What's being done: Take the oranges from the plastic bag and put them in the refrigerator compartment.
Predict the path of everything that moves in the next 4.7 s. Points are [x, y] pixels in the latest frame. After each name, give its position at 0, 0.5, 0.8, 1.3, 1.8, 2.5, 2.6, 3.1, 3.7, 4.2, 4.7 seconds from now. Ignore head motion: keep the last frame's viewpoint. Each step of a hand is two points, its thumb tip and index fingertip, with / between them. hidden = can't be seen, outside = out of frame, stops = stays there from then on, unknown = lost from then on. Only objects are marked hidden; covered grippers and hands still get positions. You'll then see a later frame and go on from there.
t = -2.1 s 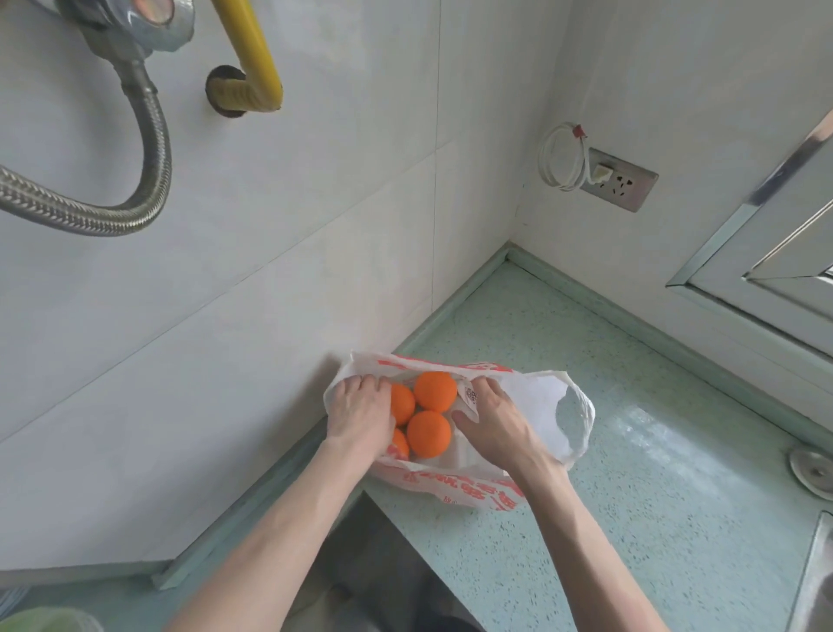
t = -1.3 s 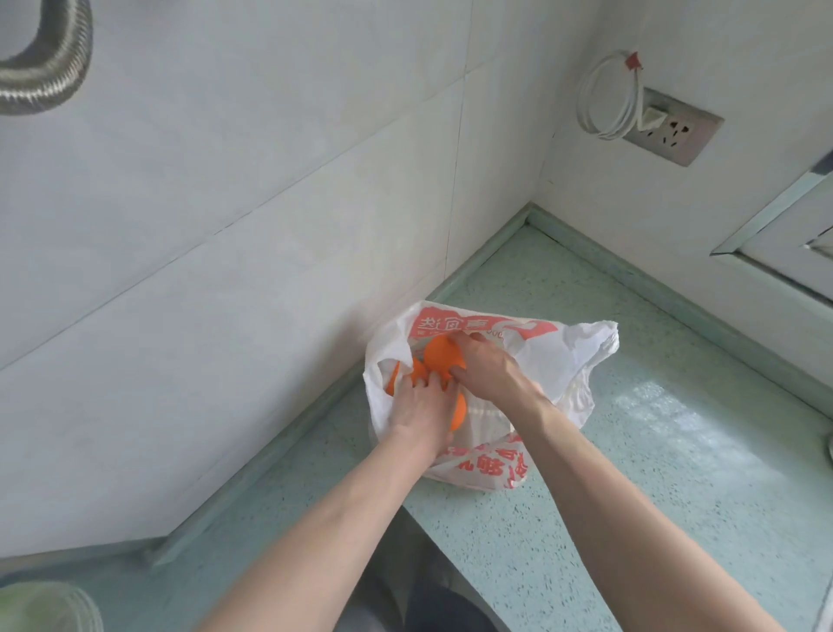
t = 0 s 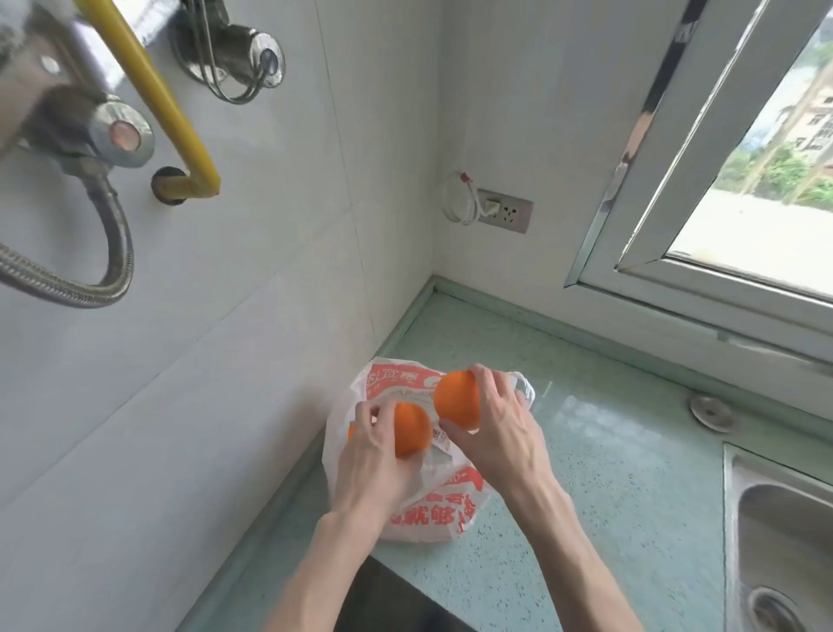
orange: [459, 399] [511, 433] [605, 529] outside hidden hidden hidden hidden hidden hidden hidden
orange: [405, 429] [409, 433] [467, 469] outside hidden hidden hidden hidden hidden hidden hidden
left hand: [434, 442]/[401, 399] [444, 462]/[419, 390] [494, 506]/[482, 422] outside/[740, 620] unknown
right hand: [440, 419]/[469, 369] [472, 453]/[525, 391] [557, 532]/[655, 498] outside unknown

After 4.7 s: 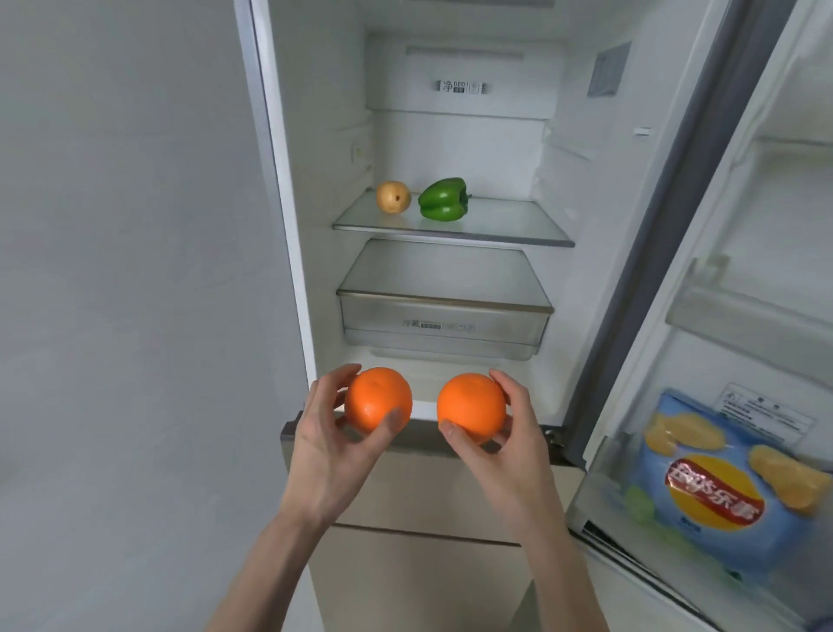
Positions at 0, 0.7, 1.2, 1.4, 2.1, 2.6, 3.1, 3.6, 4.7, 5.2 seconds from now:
orange: [471, 408] [452, 295] [449, 272] [442, 271] [431, 263] [430, 264] [428, 264] [429, 265] [429, 265] hidden
orange: [377, 401] [393, 297] [386, 269] [389, 263] [387, 258] [387, 261] [387, 261] [388, 263] [388, 263] hidden
left hand: [401, 417]/[364, 370] [407, 307]/[383, 280] [398, 273]/[376, 257] [401, 267]/[380, 251] [394, 256]/[375, 247] [396, 262]/[375, 253] [400, 268]/[371, 249] [394, 271]/[367, 252] [177, 488]/[120, 459] unknown
right hand: [442, 430]/[492, 371] [434, 306]/[471, 271] [432, 278]/[462, 256] [427, 276]/[454, 254] [415, 270]/[440, 254] [415, 270]/[443, 250] [413, 270]/[441, 250] [420, 270]/[450, 246] [242, 446]/[252, 392] unknown

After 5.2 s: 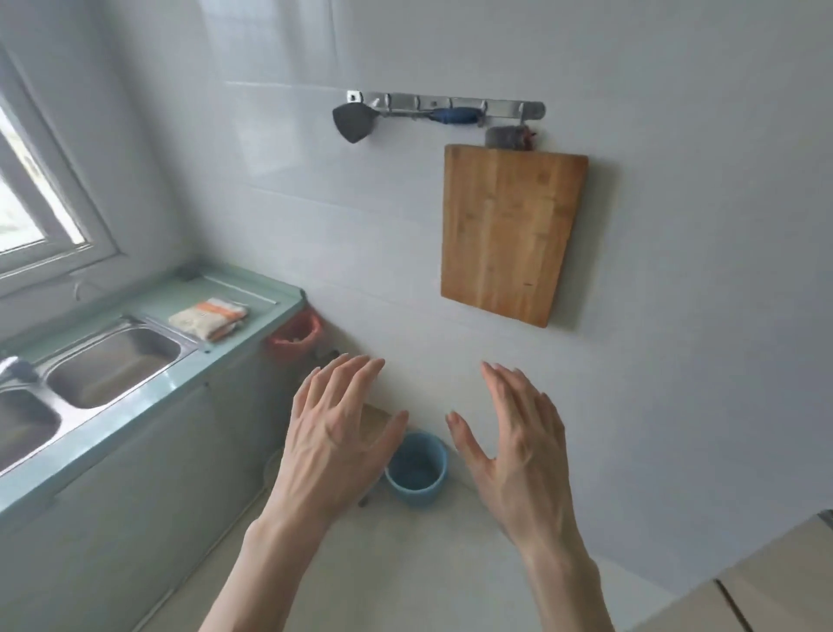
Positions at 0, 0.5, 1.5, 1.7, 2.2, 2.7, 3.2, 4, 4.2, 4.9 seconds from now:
left hand: [403, 412]/[380, 361] outside outside outside outside unknown
right hand: [458, 412]/[489, 365] [48, 451]/[111, 388] outside outside outside outside outside outside outside outside

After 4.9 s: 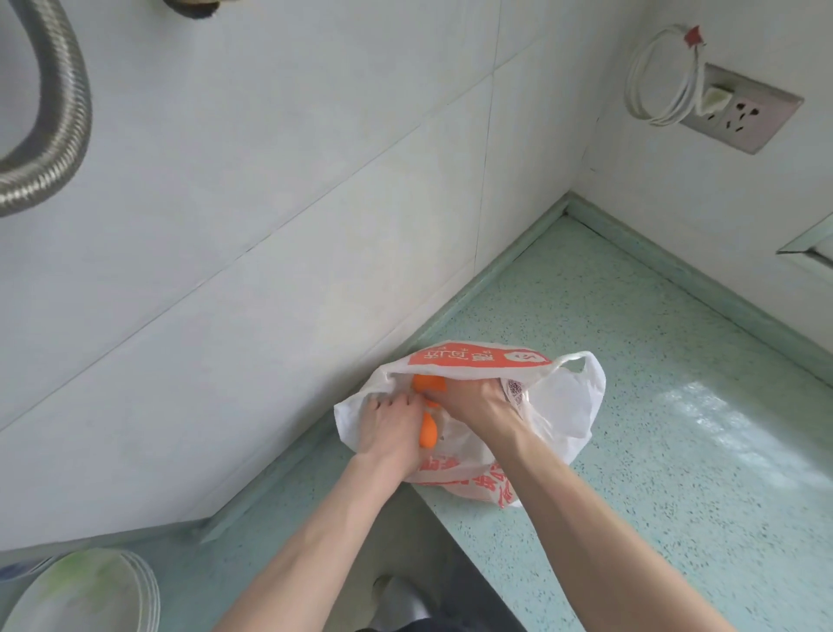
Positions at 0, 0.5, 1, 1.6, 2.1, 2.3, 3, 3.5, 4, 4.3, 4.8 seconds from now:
orange: [431, 382] [498, 389] [559, 407] outside hidden hidden hidden hidden hidden hidden hidden
orange: [423, 430] [465, 425] [457, 419] [500, 600] outside hidden hidden hidden hidden hidden hidden
left hand: [424, 441]/[418, 403] [469, 434]/[468, 396] [472, 438]/[466, 375] outside/[526, 522] outside unknown
right hand: [424, 386]/[436, 379] [482, 400]/[515, 380] [519, 422]/[581, 368] outside unknown

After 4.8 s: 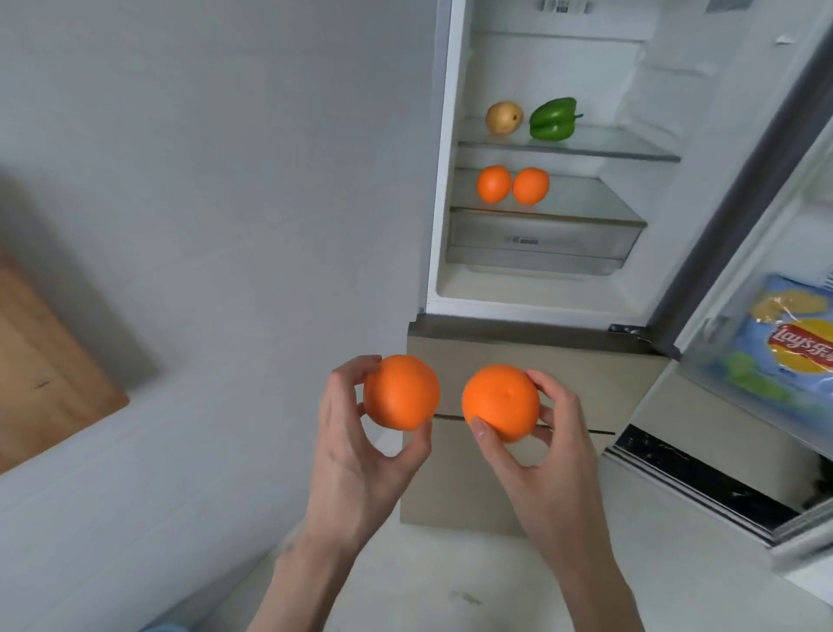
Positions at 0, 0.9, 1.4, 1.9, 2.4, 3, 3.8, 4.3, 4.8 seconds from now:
orange: [501, 403] [635, 293] [621, 243] [627, 201] [630, 196] [619, 199] stops
orange: [401, 392] [565, 281] [570, 231] [581, 199] [587, 194] [580, 196] [579, 195] [581, 189] [594, 173]
left hand: [429, 424]/[382, 366] [589, 302]/[567, 257] [590, 247]/[574, 205] [593, 207]/[584, 178] [594, 205]/[589, 174] [585, 207]/[586, 172] [585, 209]/[585, 171] [589, 208]/[588, 170] [579, 218]/[569, 190]
right hand: [476, 430]/[525, 376] [624, 300]/[658, 266] [611, 243]/[641, 219] [616, 199]/[647, 177] [620, 190]/[651, 174] [612, 193]/[639, 176] [602, 200]/[636, 174] [603, 198]/[640, 171] [611, 204]/[635, 186]

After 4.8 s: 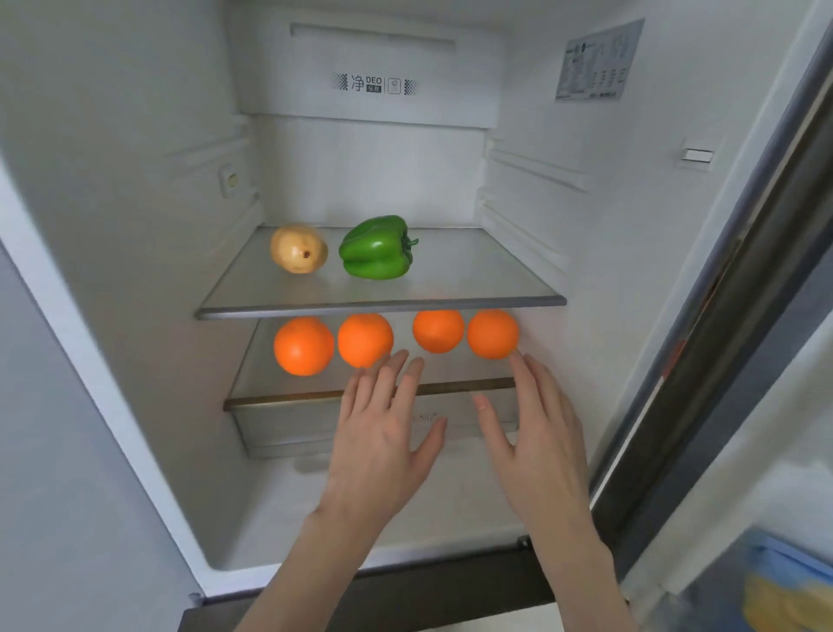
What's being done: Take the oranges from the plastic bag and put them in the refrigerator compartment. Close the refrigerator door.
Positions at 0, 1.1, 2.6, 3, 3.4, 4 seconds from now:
refrigerator door: [768, 482] [768, 482] [768, 482] [768, 482] [768, 482] outside
left hand: [439, 416]/[416, 365] outside unknown
right hand: [483, 399]/[514, 353] outside unknown

